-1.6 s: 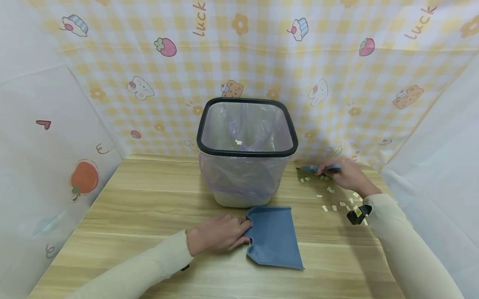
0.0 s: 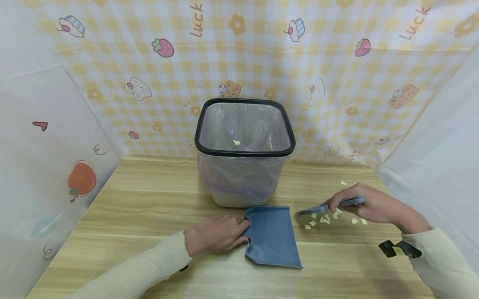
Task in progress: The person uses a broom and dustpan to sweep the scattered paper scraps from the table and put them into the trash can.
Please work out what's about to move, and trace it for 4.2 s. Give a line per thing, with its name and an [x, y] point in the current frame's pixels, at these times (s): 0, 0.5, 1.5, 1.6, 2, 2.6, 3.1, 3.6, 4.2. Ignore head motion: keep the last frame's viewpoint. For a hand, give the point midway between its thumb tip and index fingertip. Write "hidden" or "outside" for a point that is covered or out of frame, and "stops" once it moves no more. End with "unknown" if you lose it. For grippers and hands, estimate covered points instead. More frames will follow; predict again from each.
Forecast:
blue hand brush with black bristles: [323, 208] [344, 210] [327, 222] [327, 220] [326, 221] [328, 225] [315, 232] [300, 233] [295, 228]
bunch of pale yellow paper scraps: [318, 220] [317, 220] [308, 225] [308, 225] [308, 226] [307, 233] [302, 234] [289, 234] [273, 234]
right hand: [336, 212] [341, 208] [325, 222] [325, 222] [324, 226] [325, 230] [307, 235] [296, 226] [295, 220]

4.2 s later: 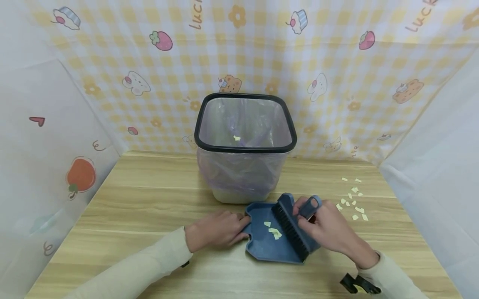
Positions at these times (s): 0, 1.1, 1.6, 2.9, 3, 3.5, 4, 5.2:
blue dustpan: [270, 233] [272, 232] [278, 232] [302, 195] [301, 185] [272, 135] [236, 106] [237, 93]
blue hand brush with black bristles: [296, 225] [326, 224] [325, 225] [326, 238] [326, 239] [323, 226] stops
bunch of pale yellow paper scraps: [273, 231] [274, 230] [280, 230] [307, 192] [306, 183] [278, 134] [242, 106] hidden
left hand: [244, 231] [245, 230] [246, 229] [254, 189] [254, 180] [226, 137] [202, 111] [203, 96]
right hand: [296, 217] [324, 214] [323, 215] unknown

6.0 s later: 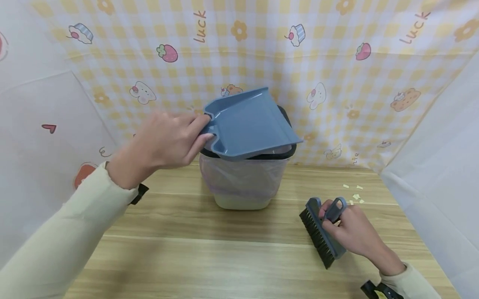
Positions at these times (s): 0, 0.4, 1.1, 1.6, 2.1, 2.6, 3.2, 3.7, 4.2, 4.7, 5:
blue dustpan: [247, 125] [263, 147] [288, 209] [284, 236] [274, 239] [272, 239] stops
blue hand brush with black bristles: [323, 231] [322, 231] [337, 209] [329, 233] [322, 231] [321, 231] [321, 230] [322, 229] [345, 219] [369, 208] [373, 208]
left hand: [206, 126] [219, 149] [241, 202] [250, 226] [245, 234] stops
right hand: [321, 221] [321, 221] [328, 223] [321, 221] [321, 221] [321, 221] [320, 220] [322, 220] [345, 208] [370, 198] [374, 199]

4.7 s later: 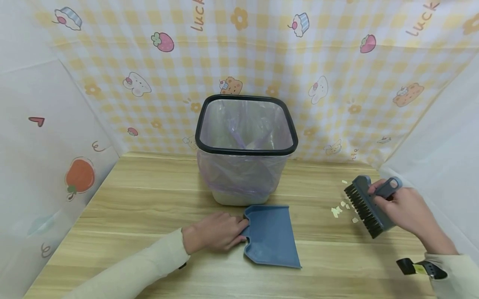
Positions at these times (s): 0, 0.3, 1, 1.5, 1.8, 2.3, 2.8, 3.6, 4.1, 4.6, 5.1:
blue hand brush with black bristles: [369, 205] [373, 205] [361, 209] [342, 215] [345, 211] [347, 212] [331, 217] [338, 225] [330, 231] [309, 230] [290, 227]
bunch of pale yellow paper scraps: [339, 209] [339, 209] [337, 212] [326, 219] [323, 219] [323, 219] [320, 221] [308, 234] [307, 235] [297, 235] [278, 234]
right hand: [371, 195] [374, 196] [357, 201] [340, 208] [344, 206] [344, 205] [328, 214] [335, 219] [322, 225] [304, 224] [287, 219]

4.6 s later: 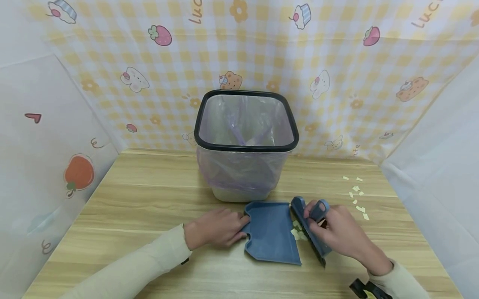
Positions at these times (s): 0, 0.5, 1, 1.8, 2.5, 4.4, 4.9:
blue dustpan: [269, 233] [270, 233] [269, 233] [270, 233] [269, 235] [304, 222] [304, 174]
blue hand brush with black bristles: [310, 228] [291, 224] [286, 222] [322, 221] [322, 224] [340, 197] [323, 231]
bunch of pale yellow paper scraps: [298, 233] [278, 231] [265, 233] [265, 233] [266, 234] [296, 218] [298, 175]
left hand: [242, 230] [243, 231] [243, 231] [243, 231] [243, 230] [258, 209] [258, 168]
right hand: [305, 221] [287, 217] [287, 212] [321, 211] [321, 213] [336, 218] [318, 210]

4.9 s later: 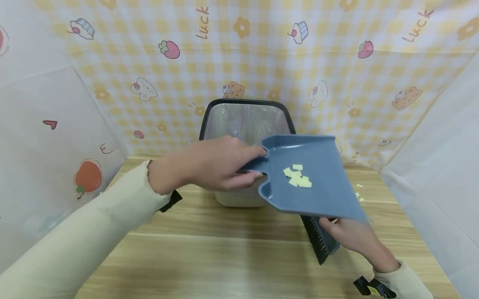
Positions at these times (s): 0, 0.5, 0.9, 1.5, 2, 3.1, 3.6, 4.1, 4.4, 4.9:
blue dustpan: [302, 175] [264, 129] [244, 114] [244, 109] [248, 108] [247, 117] [261, 132] [277, 154] [285, 175] [289, 210]
blue hand brush with black bristles: [323, 233] [320, 227] [320, 227] [320, 227] [320, 228] [321, 228] [320, 228] [320, 228] [322, 235] [335, 207]
bunch of pale yellow paper scraps: [297, 177] [261, 130] [241, 116] [240, 126] hidden hidden hidden hidden hidden hidden
left hand: [259, 169] [231, 128] [210, 118] [215, 108] [219, 110] [207, 121] [219, 133] [231, 152] [238, 171] [245, 203]
right hand: [318, 213] [320, 217] [319, 218] [319, 219] [319, 219] [319, 218] [319, 218] [319, 218] [324, 221] [323, 221]

